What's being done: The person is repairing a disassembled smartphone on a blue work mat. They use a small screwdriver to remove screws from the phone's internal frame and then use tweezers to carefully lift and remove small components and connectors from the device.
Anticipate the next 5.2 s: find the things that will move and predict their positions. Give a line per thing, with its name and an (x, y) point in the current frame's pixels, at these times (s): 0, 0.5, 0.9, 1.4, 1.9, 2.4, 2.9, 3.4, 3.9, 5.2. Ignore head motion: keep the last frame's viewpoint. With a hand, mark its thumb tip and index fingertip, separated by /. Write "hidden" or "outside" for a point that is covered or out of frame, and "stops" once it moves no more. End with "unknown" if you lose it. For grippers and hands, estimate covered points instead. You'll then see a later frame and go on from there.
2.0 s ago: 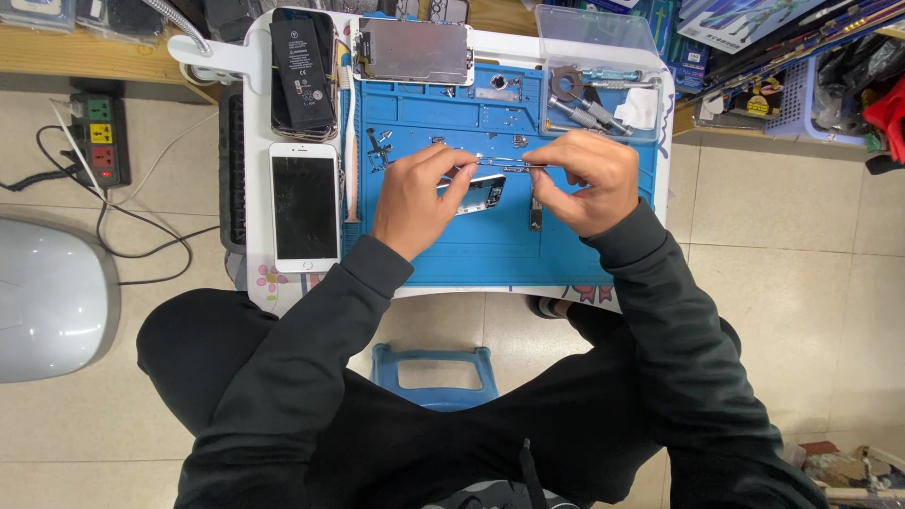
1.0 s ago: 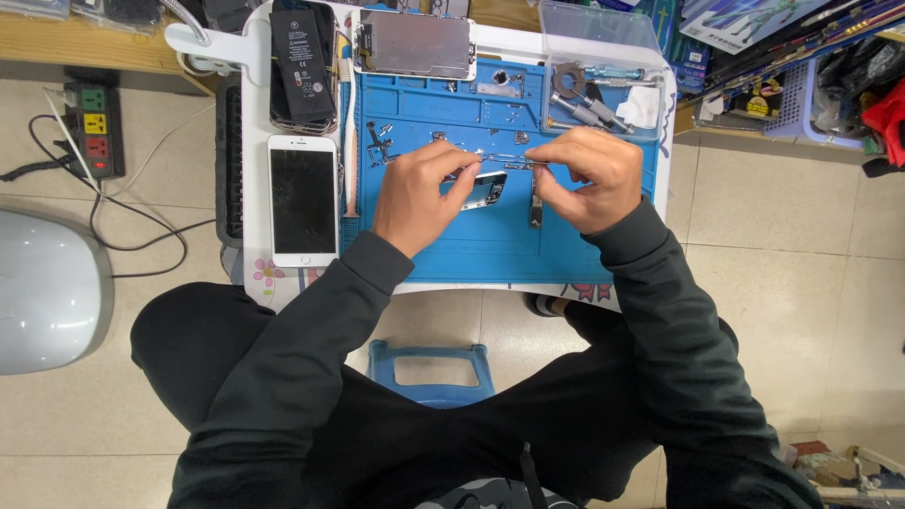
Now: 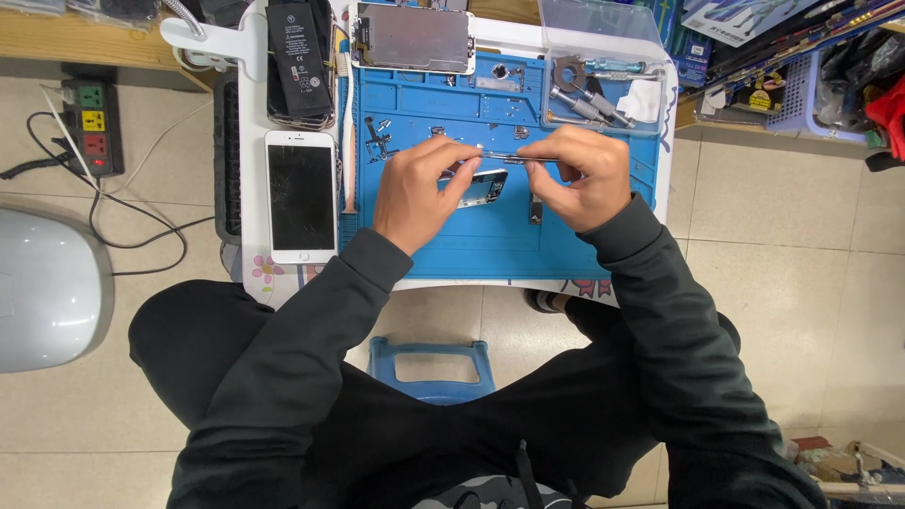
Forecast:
curved metal tweezers: (526, 158) (535, 149) (529, 152) (547, 150) (537, 219) (526, 211) (523, 210) (533, 209) (515, 211) (548, 241)
left hand: (475, 160)/(482, 156) (470, 158)/(480, 150) (468, 155)/(479, 149) (477, 179)/(479, 144) (453, 184)/(478, 169) (446, 189)/(474, 173) (445, 188)/(471, 174) (453, 193)/(464, 178) (456, 193)/(464, 178) (447, 185)/(479, 174)
right hand: (530, 154)/(520, 152) (541, 144)/(532, 141) (531, 147)/(521, 142) (545, 144)/(532, 136) (534, 217)/(528, 204) (520, 209)/(513, 197) (519, 207)/(510, 196) (533, 206)/(524, 197) (517, 210)/(507, 202) (557, 249)/(535, 231)

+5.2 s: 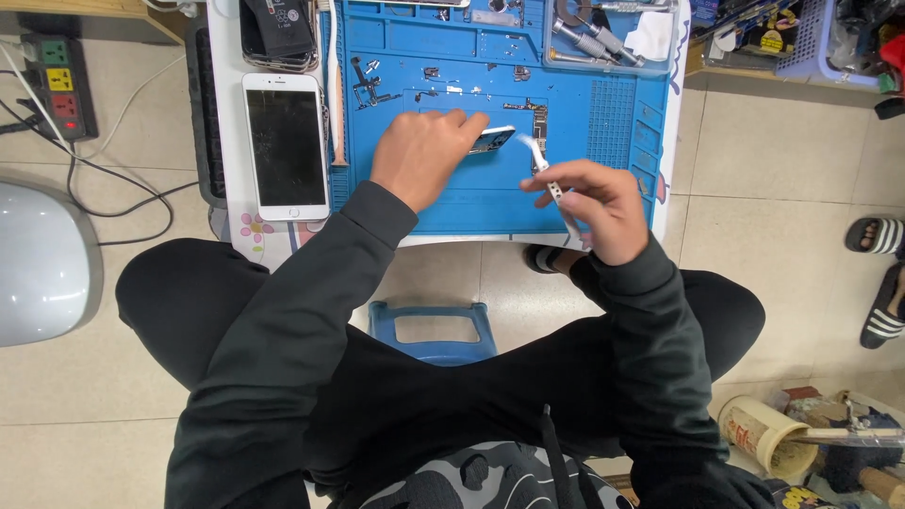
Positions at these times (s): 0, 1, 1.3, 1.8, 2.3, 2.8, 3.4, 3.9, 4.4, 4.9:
curved metal tweezers: (553, 188) (538, 25) (537, 26) (536, 24) (590, 25) (587, 84) (567, 85) (563, 88) (564, 113) (557, 133)
left hand: (443, 134)/(477, 120) (444, 126)/(474, 125) (444, 127)/(470, 130) (444, 129)/(470, 131) (499, 174)/(502, 104) (494, 127)/(493, 120) (494, 125)/(492, 122) (486, 120)/(496, 121) stops
right hand: (563, 195)/(538, 178) (519, 25)/(515, 35) (516, 26)/(514, 36) (515, 25)/(513, 40) (573, 16)/(563, 29) (574, 79)/(565, 91) (552, 79)/(542, 94) (549, 82)/(536, 96) (531, 119)/(542, 108) (526, 125)/(529, 125)

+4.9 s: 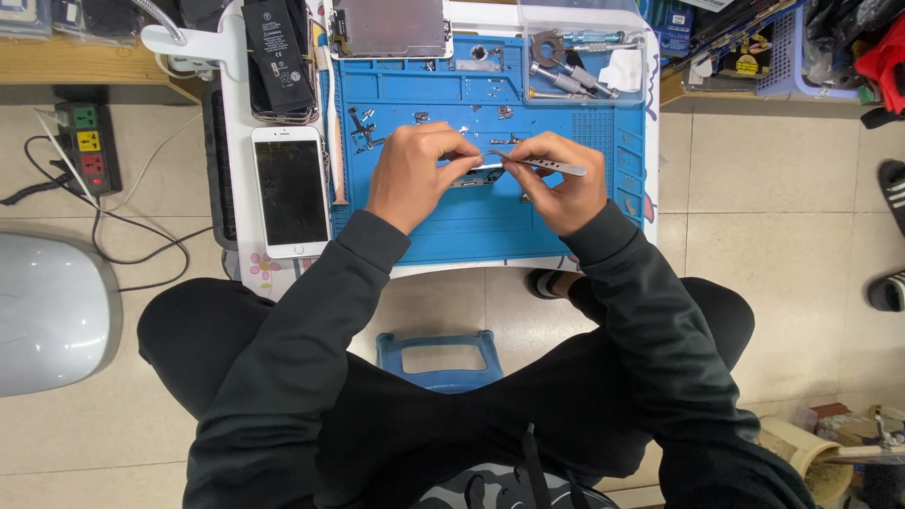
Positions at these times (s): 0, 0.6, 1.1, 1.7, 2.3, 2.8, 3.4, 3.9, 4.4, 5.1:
curved metal tweezers: (537, 163) (536, 167) (535, 167) (559, 180) (536, 202) (521, 196) stops
left hand: (474, 155)/(479, 155) (475, 157)/(478, 156) (474, 156)/(478, 154) (474, 151)/(479, 151) (467, 197)/(482, 159) (457, 179)/(477, 159) stops
right hand: (509, 157)/(511, 157) (506, 159)/(506, 161) (506, 158)/(505, 163) (528, 181)/(533, 177) (516, 197)/(516, 197) (501, 191)/(503, 191) stops

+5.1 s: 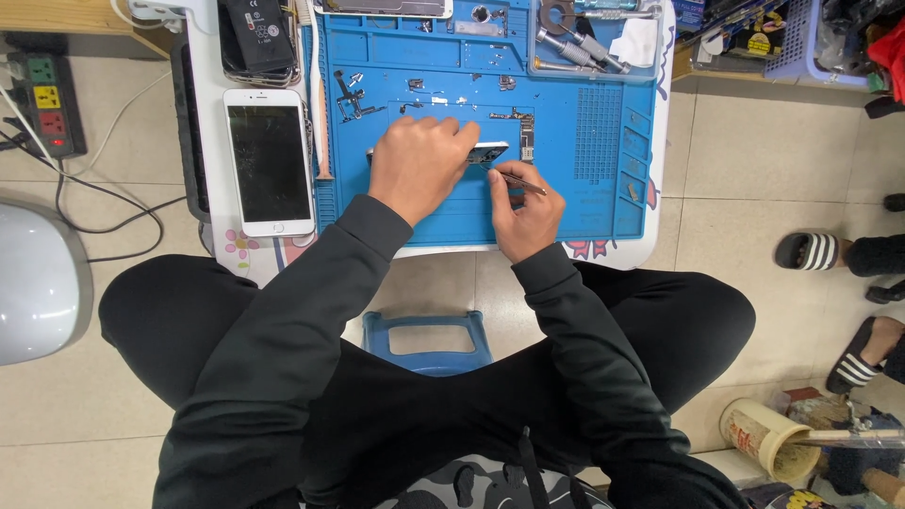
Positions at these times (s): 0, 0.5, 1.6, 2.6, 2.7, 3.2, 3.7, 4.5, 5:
curved metal tweezers: (513, 180) (512, 181) (525, 171) (523, 172) (523, 172) (620, 192) (618, 221) (612, 181) (612, 181)
small silver screwdriver: (597, 52) (597, 52) (597, 52) (597, 52) (597, 52) (597, 52) (597, 52) (597, 52) (629, 33)
left hand: (457, 161)/(471, 137) (455, 160)/(472, 134) (456, 157)/(469, 138) (455, 158)/(473, 134) (456, 160)/(473, 133) (458, 163)/(468, 137) (454, 164)/(465, 141) (448, 140)/(459, 144) (453, 150)/(459, 144)
right hand: (496, 171)/(497, 170) (493, 171)/(495, 171) (501, 163)/(499, 165) (499, 162)/(499, 165) (499, 163)/(499, 166) (588, 168)/(592, 166) (601, 212)/(606, 184) (645, 70)/(640, 62) (640, 36)/(641, 35)

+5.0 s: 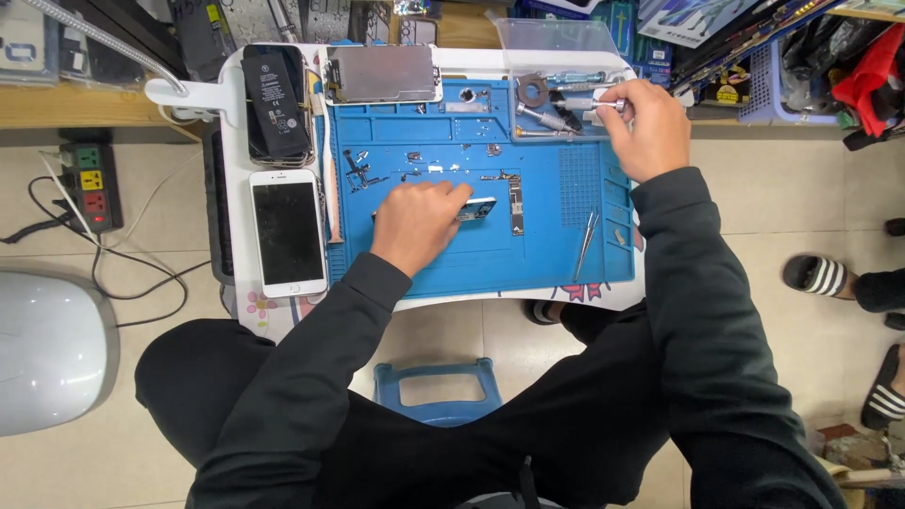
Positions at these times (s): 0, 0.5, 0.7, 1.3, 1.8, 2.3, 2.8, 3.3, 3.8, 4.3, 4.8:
small silver screwdriver: (594, 105) (530, 222) (520, 224) (494, 205) (495, 201) (491, 196) (489, 196) (486, 199) hidden hidden hidden
left hand: (448, 210)/(453, 205) (450, 214)/(465, 196) (448, 217)/(469, 192) (449, 218)/(466, 187) (447, 217)/(463, 184) (450, 220)/(461, 192) (447, 218)/(459, 189) (447, 219)/(462, 187) (446, 217)/(456, 189) (443, 216)/(459, 185) (445, 214)/(461, 175)
right hand: (604, 106)/(606, 104) (521, 218)/(524, 221) (510, 221)/(515, 220) (484, 203)/(490, 205) (487, 197)/(492, 202) (482, 194)/(489, 198) (481, 196)/(487, 199) (475, 200)/(488, 202) (467, 201)/(475, 203) (475, 195)/(474, 199) (471, 194)/(470, 201)

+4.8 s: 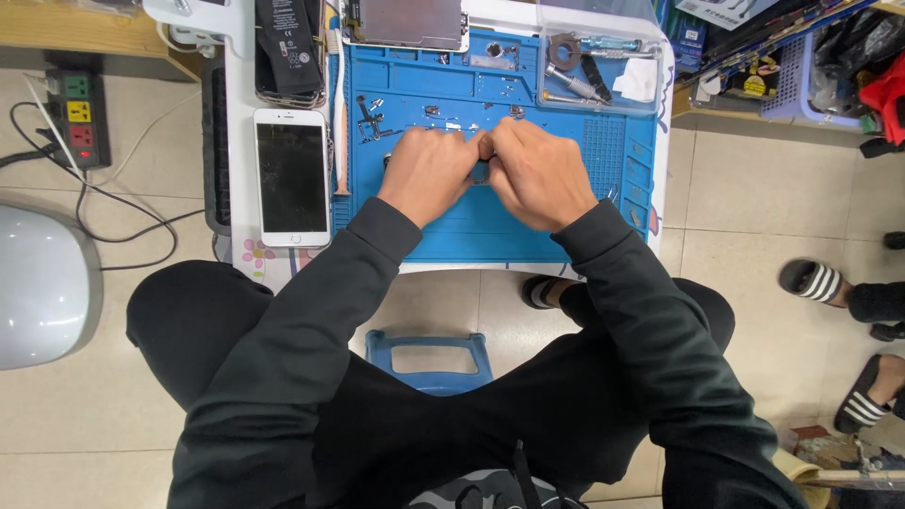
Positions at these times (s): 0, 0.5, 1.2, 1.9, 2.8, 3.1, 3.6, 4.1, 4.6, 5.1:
small silver screwdriver: hidden hidden hidden hidden hidden hidden hidden (667, 94) (617, 75) (608, 83)
left hand: (459, 176)/(482, 134) (461, 176)/(466, 134) (461, 174)/(465, 140) (457, 164)/(462, 147) (461, 177)/(472, 139) (463, 177)/(469, 140) (470, 178)/(475, 142) (467, 171)/(472, 155) (460, 174)/(477, 148) (456, 174)/(478, 142)
right hand: (493, 152)/(492, 159) (488, 147)/(486, 147) (493, 137)/(486, 138) (507, 139)/(493, 131) (494, 141)/(486, 135) (489, 139)/(488, 135) (499, 151)/(498, 147) (694, 90)/(688, 85) (628, 87)/(624, 76) (520, 195)/(512, 188)

